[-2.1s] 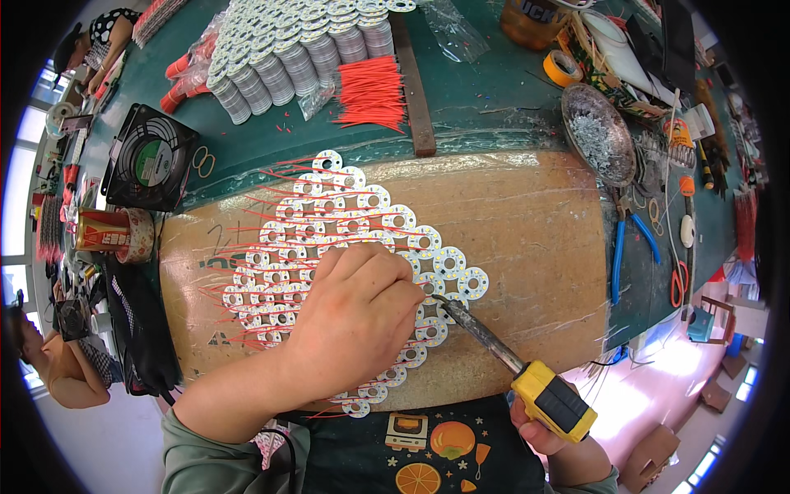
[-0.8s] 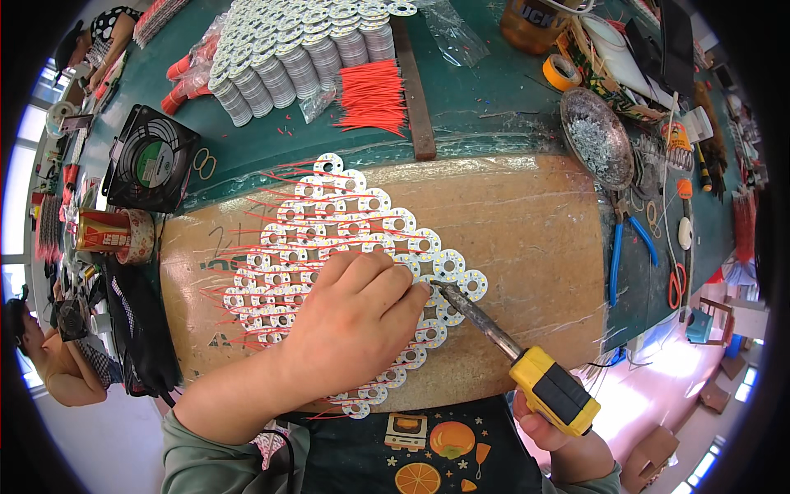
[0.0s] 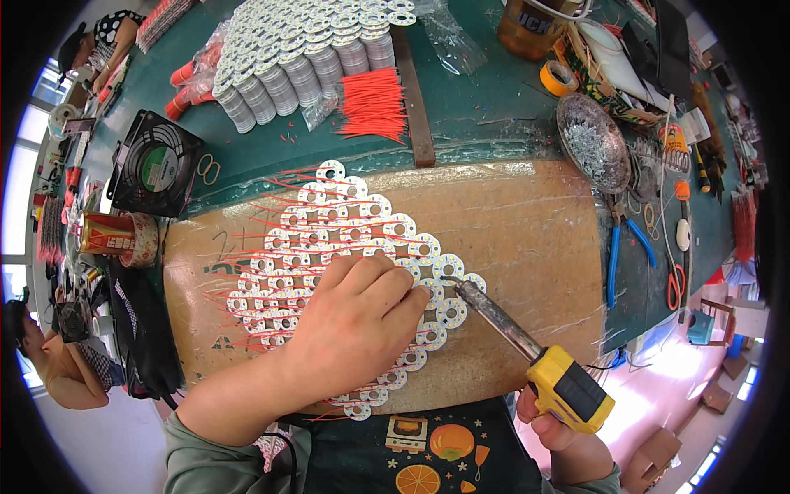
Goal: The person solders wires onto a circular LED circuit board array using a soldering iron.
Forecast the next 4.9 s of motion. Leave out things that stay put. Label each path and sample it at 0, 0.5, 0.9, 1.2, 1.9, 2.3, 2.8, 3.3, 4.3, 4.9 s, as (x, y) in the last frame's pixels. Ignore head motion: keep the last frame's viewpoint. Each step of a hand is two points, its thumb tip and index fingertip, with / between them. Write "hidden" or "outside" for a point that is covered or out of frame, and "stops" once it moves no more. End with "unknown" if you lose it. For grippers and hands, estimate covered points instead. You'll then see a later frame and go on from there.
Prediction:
yellow soldering gun: (555, 377) (585, 314) (579, 308) (580, 307) (582, 306) (589, 309) (592, 308) (598, 308) (548, 401) (543, 403)
small bunch of red wires: hidden hidden hidden hidden (356, 119) (389, 164) (403, 190) (420, 222) (444, 324) (444, 321)
left hand: (403, 313)/(422, 297) (363, 257)/(380, 234) (357, 109)/(361, 99) (355, 106)/(357, 100) (360, 113)/(356, 107) (370, 165)/(370, 158) (362, 193)/(358, 187) (390, 238)/(411, 217) (418, 342)/(438, 316) (422, 334)/(438, 313)
right hand: (519, 424)/(525, 416) (560, 379)/(551, 314) (557, 372)/(547, 309) (557, 373)/(546, 309) (560, 377)/(549, 308) (567, 377)/(551, 308) (574, 379)/(555, 309) (578, 378)/(554, 308) (517, 444)/(519, 405) (514, 442)/(514, 409)

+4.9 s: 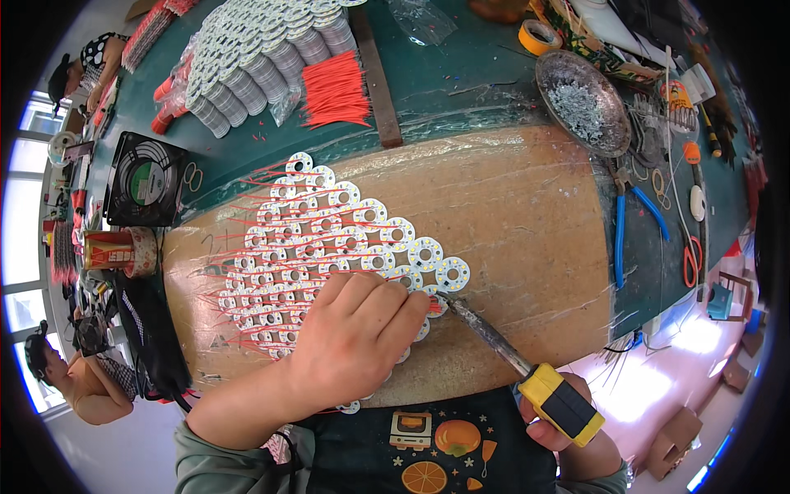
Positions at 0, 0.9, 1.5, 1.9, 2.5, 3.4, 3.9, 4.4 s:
yellow soldering gun: (548, 393) (560, 392) (652, 245) (669, 232) (677, 229) (646, 314) (550, 413) (555, 407)
small bunch of red wires: (428, 308) (432, 304) (370, 284) hidden hidden (399, 326) (425, 318) (430, 320)
left hand: (407, 322)/(421, 300) (408, 319)/(423, 300) (362, 287)/(366, 283) (328, 260)/(323, 257) (318, 250)/(312, 256) (379, 329)/(392, 319) (400, 331)/(418, 311) (404, 344)/(422, 310)
right hand: (516, 435)/(516, 399) (525, 436)/(526, 402) (632, 317)/(627, 280) (654, 293)/(629, 270) (660, 302)/(632, 259) (627, 376)/(604, 321) (524, 445)/(535, 428) (523, 442)/(532, 421)

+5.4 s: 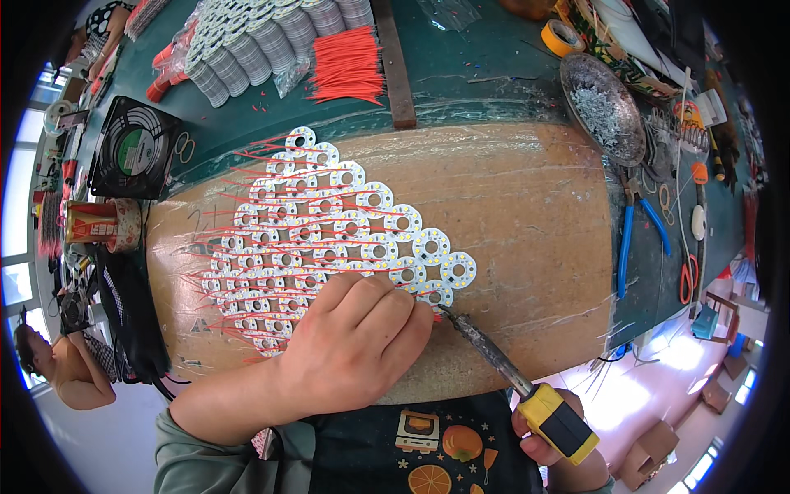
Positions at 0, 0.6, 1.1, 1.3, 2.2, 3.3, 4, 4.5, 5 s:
yellow soldering gun: (546, 411) (552, 404) (545, 408) (548, 407) (563, 368) (559, 355) (553, 358) (547, 359) (545, 360)
small bunch of red wires: (432, 317) (432, 318) (431, 318) (431, 318) (418, 258) (426, 249) stops
right hand: (515, 442)/(521, 422) (518, 447)/(522, 419) (517, 444)/(521, 421) (516, 443)/(522, 419) (522, 439)/(527, 396) (522, 418)/(526, 385) (515, 418)/(523, 392) (505, 423)/(517, 380) (503, 421)/(517, 381)

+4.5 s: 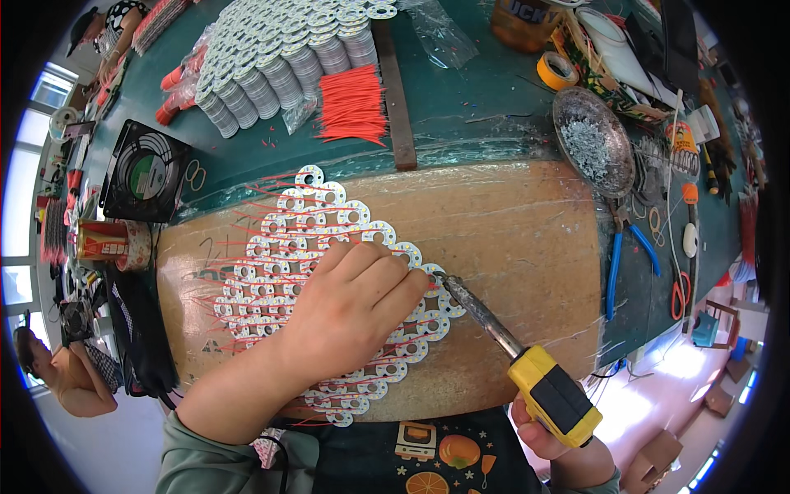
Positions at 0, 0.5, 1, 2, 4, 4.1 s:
yellow soldering gun: (539, 378) (538, 379) (553, 384) (549, 389) (545, 401) (544, 401)
small bunch of red wires: (428, 284) (429, 283) (428, 284) (429, 293) (447, 301) (447, 301)
left hand: (396, 306)/(421, 280) (396, 304)/(421, 280) (402, 303)/(421, 279) (403, 316)/(423, 289) (423, 314)/(442, 298) (423, 313)/(442, 298)
right hand: (500, 437)/(511, 398) (499, 436)/(511, 398) (517, 434)/(525, 421) (512, 440)/(521, 417) (509, 445)/(517, 405) (507, 446)/(516, 406)

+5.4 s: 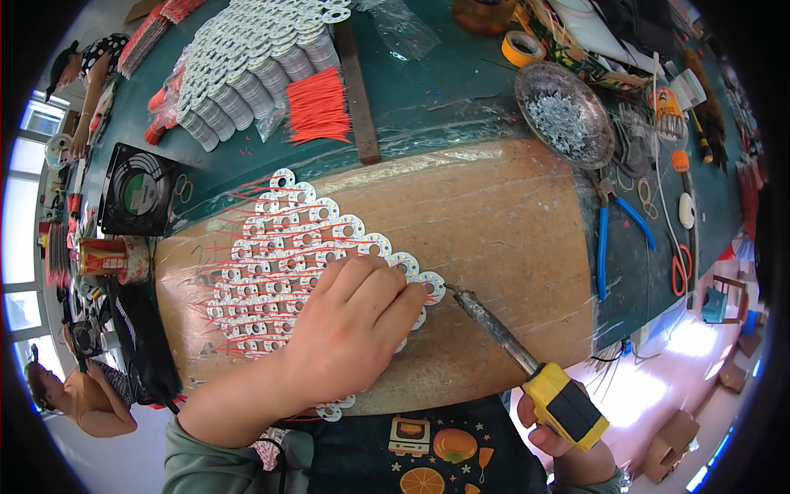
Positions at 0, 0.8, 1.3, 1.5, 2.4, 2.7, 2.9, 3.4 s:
yellow soldering gun: (552, 393) (541, 399) (540, 397) (542, 397) (604, 327) (601, 282) (593, 274) (595, 267)
small bunch of red wires: (425, 290) (424, 297) hidden hidden hidden hidden (322, 135) hidden
left hand: (401, 312)/(421, 290) (392, 322)/(422, 298) (395, 319)/(421, 299) (397, 321)/(423, 298) (373, 327)/(396, 305) (301, 224)/(308, 211) (313, 141)/(312, 135) (295, 210)/(302, 173)
right hand: (515, 437)/(523, 405) (507, 444)/(512, 409) (507, 444)/(512, 403) (510, 443)/(512, 405) (566, 409)/(559, 315) (576, 355)/(561, 282) (566, 349)/(555, 275) (566, 337)/(559, 271)

